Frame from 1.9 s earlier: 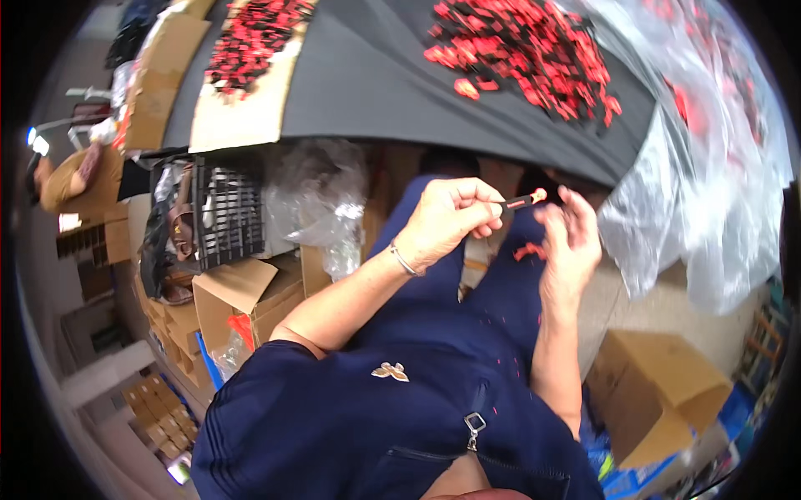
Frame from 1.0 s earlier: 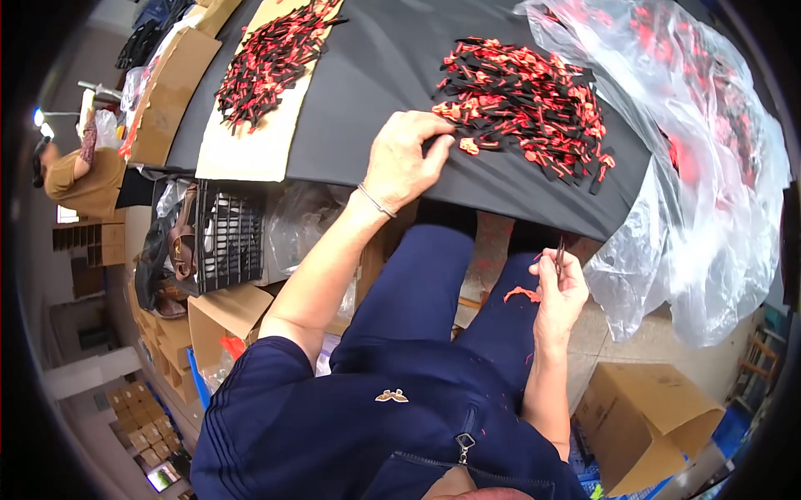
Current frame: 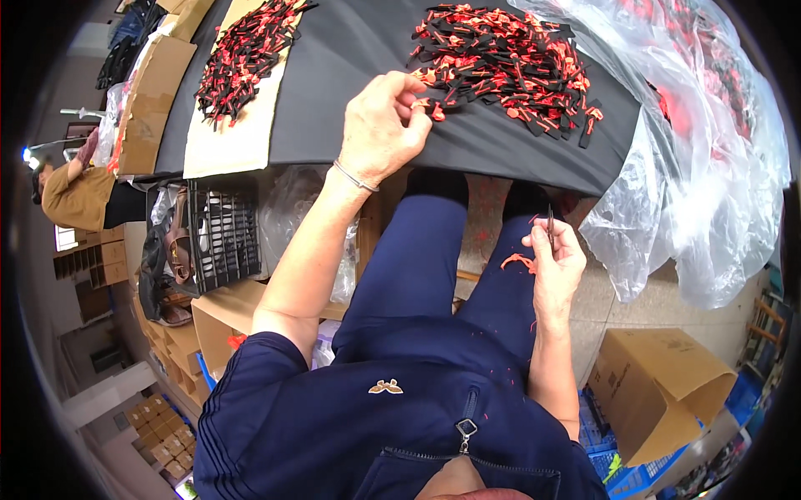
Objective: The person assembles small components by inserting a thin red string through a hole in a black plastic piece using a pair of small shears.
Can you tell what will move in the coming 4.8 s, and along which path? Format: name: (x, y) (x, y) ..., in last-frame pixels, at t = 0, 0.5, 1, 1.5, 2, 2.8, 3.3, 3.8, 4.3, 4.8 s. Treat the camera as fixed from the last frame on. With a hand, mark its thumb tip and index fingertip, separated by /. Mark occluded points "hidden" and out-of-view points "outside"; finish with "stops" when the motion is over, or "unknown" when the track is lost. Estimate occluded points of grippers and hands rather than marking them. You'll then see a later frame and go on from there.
small metal thread shears: (551, 229) (553, 217) (545, 231) (547, 258) (533, 278) (548, 256) (542, 260) (546, 256) (543, 240) (535, 244)
black zipper pull with red cord: (425, 105) (428, 124) (498, 231) (508, 262) (511, 260) (504, 261) (515, 260) (484, 211) hidden hidden
left hand: (420, 106)/(420, 92) (418, 123)/(415, 112) (495, 243)/(506, 220) (502, 265)/(504, 260) (501, 260)/(505, 260) (505, 266)/(512, 253) (507, 266)/(511, 256) (471, 219)/(474, 214) (309, 44)/(299, 28) (439, 136)/(418, 121)
right hand: (536, 229)/(536, 223) (533, 214)/(537, 205) (523, 234)/(520, 234) (525, 264)/(522, 264) (520, 277)/(539, 272) (535, 262)/(544, 253) (527, 261)/(539, 242) (536, 257)/(545, 252) (533, 241)/(539, 235) (523, 242)/(532, 234)

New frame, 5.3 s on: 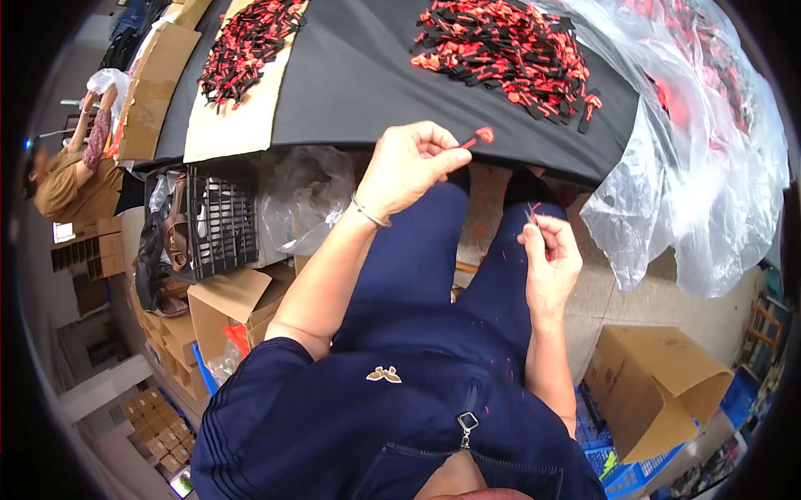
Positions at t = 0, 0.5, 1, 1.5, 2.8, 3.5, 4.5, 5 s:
small metal thread shears: (537, 229) (547, 221) (538, 229) (557, 242) (525, 241) (535, 244) (517, 248) (528, 227)
black zipper pull with red cord: (476, 139) (518, 229) (522, 217) (521, 203) hidden (510, 220) (484, 255) (368, 92)
left hand: (468, 154)/(457, 156) (511, 232)/(513, 228) (518, 224)/(522, 224) (514, 216)/(517, 214) unknown
right hand: (523, 228)/(532, 219) (528, 217)/(528, 222) (529, 220)/(533, 218) (540, 223)/(545, 226) (510, 245)/(527, 234) (521, 240)/(530, 235) (499, 242)/(508, 222) (510, 227)/(526, 200)

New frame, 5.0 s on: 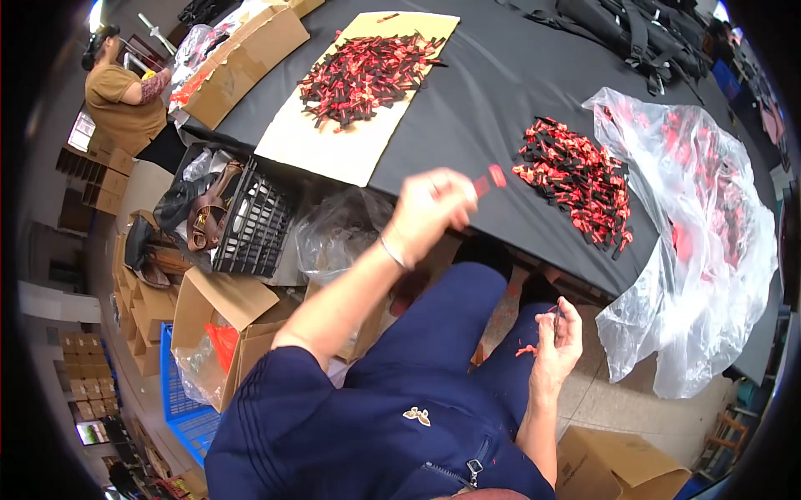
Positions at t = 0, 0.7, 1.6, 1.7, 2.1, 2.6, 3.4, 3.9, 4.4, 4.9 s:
small metal thread shears: (557, 320) (557, 315) (569, 304) (569, 297) (548, 238) (610, 278) (581, 355) (620, 297) (606, 250) (606, 250)
black zipper pull with red cord: hidden (518, 171) (508, 170) (517, 196) (526, 209) (534, 196) hidden hidden hidden hidden
black zipper pull with red cord: hidden hidden (508, 180) (517, 196) (532, 207) (520, 255) (499, 319) (499, 319) hidden hidden
left hand: (465, 195)/(468, 193) (514, 172)/(513, 160) (507, 174)/(502, 169) (513, 200)/(510, 194) (527, 211)/(521, 207) (524, 196)/(518, 191) (530, 195)/(535, 188) (540, 199)/(545, 195) stops
right hand: (544, 317)/(561, 299) (547, 315)/(551, 307) (559, 305)/(559, 299) (558, 292)/(558, 287) (546, 236)/(548, 225) (595, 278)/(593, 274) (575, 338)/(581, 337) (613, 279)/(620, 276) (603, 235)/(606, 231) unknown

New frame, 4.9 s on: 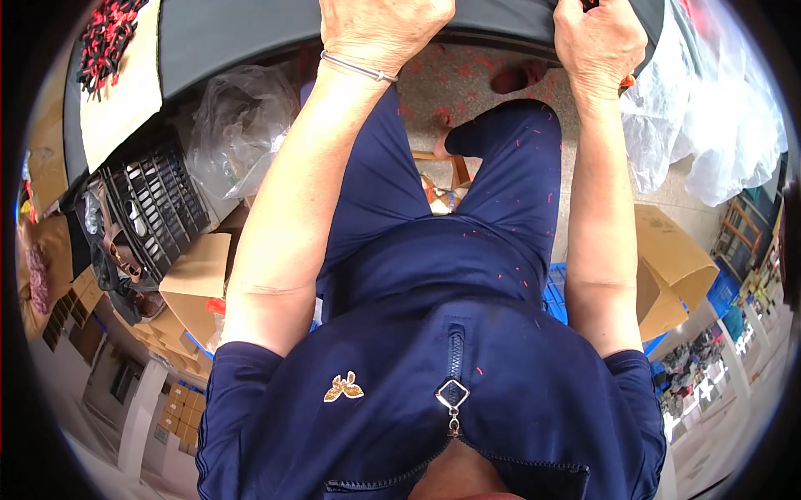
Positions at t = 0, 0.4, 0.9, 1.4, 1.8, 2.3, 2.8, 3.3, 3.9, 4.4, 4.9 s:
small metal thread shears: (591, 3) (590, 2) (590, 2) outside (590, 3) outside outside outside outside outside outside

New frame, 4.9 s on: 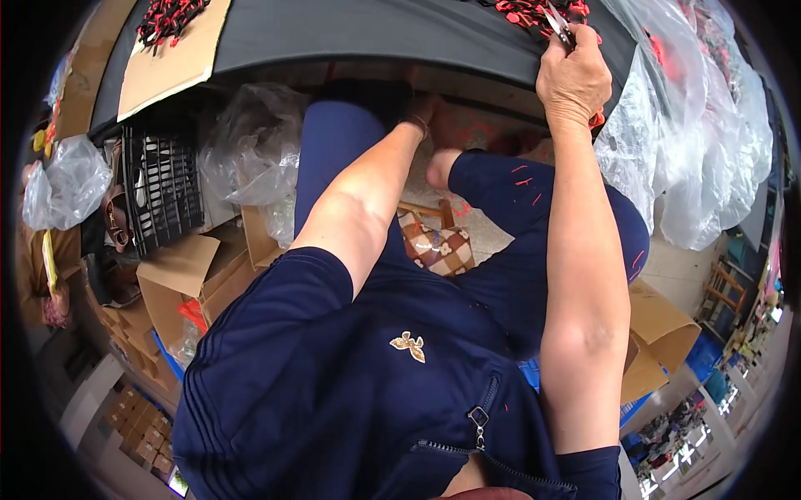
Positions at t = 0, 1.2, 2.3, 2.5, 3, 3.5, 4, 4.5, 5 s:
small metal thread shears: (558, 26) (580, 40) (514, 182) (514, 192) (522, 204) (488, 212) (512, 214) (493, 215) (516, 195)
black zipper pull with red cord: hidden (478, 126) (485, 181) (469, 198) (476, 210) (476, 203) (483, 185) (481, 197) (479, 208)
left hand: (432, 95)/(422, 77) (478, 134)/(479, 132) (479, 188)/(485, 183) (456, 180)/(468, 186) (468, 214)/(475, 211) (472, 209)/(479, 207) (460, 195)/(473, 193) (465, 202)/(474, 202) (470, 214)/(470, 206)
right hand: (558, 33)/(567, 34) (571, 37)/(582, 36) (489, 170)/(493, 171) (486, 181)/(487, 183) (500, 194)/(498, 197) (487, 209)/(490, 201) (496, 216)/(513, 201) (490, 214)/(501, 211) (492, 194)/(494, 197)

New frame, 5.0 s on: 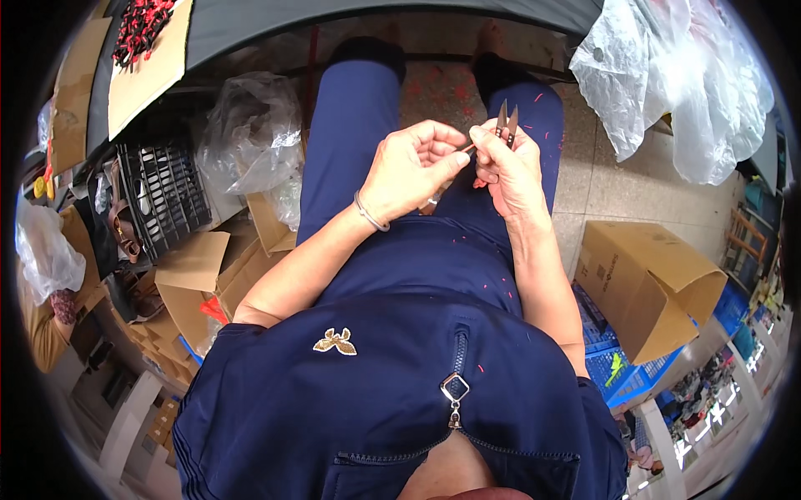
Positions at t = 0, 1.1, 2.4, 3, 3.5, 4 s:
small metal thread shears: (506, 127) (489, 151) (486, 149) (501, 138) (501, 132) (510, 112)
black zipper pull with red cord: (469, 147) (465, 132) (466, 124) hidden hidden hidden
left hand: (460, 155)/(460, 148) (447, 141)/(459, 137) (456, 139)/(464, 138) outside outside outside
right hand: (479, 130)/(484, 134) (479, 151)/(494, 144) (483, 152)/(498, 148) (488, 139)/(499, 133) (490, 132)/(498, 127) (499, 110)/(504, 102)

